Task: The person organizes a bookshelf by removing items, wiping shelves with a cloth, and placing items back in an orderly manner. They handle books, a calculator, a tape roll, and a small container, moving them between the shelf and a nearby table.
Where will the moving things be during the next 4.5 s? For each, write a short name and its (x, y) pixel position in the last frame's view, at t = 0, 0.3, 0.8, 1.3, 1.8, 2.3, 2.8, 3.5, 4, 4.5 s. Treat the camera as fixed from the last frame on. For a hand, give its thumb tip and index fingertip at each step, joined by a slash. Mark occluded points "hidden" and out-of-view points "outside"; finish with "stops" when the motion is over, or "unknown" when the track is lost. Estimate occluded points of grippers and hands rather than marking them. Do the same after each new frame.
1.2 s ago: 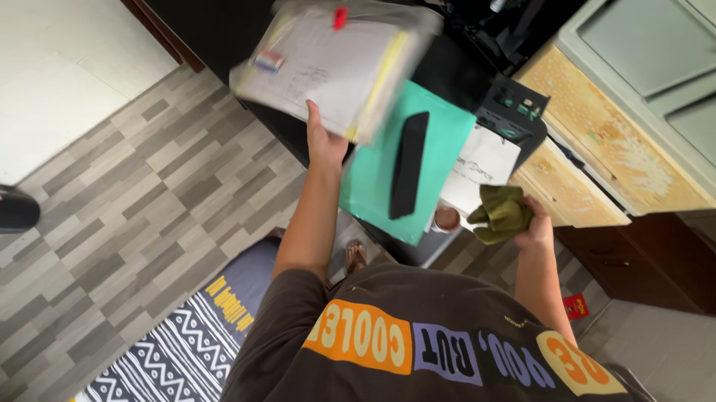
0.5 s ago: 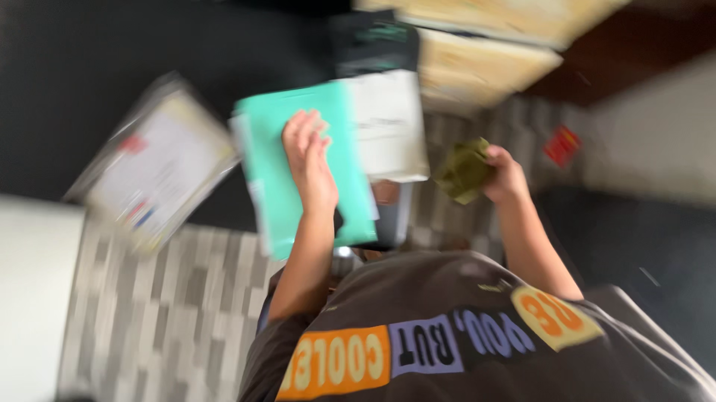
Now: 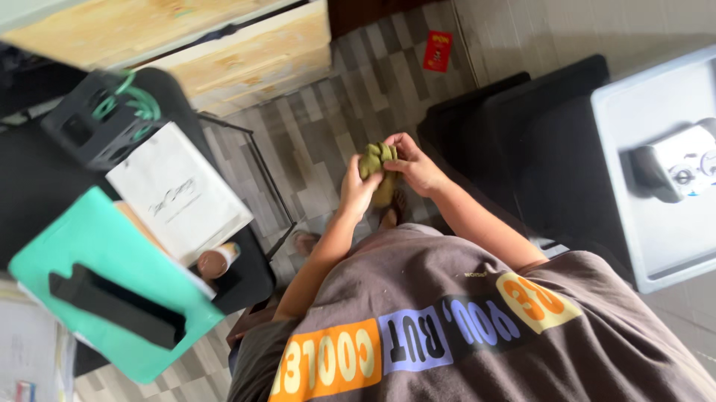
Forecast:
olive green cloth: (378, 168) (402, 112) outside (423, 8) (427, 25) outside outside hidden hidden hidden
red IPON book: (437, 51) (437, 51) (437, 51) (442, 45) (435, 57) (448, 9) outside outside outside (443, 2)
left hand: (381, 173)/(369, 156) (401, 104)/(391, 101) outside (420, 3)/outside (426, 25)/(423, 15) outside outside outside outside outside
right hand: (385, 165)/(384, 143) (435, 106)/(432, 93) (442, 43)/(444, 40) (430, 57)/(443, 57) (428, 63)/(445, 66) (444, 18)/(451, 17) outside outside outside (445, 12)/(448, 10)

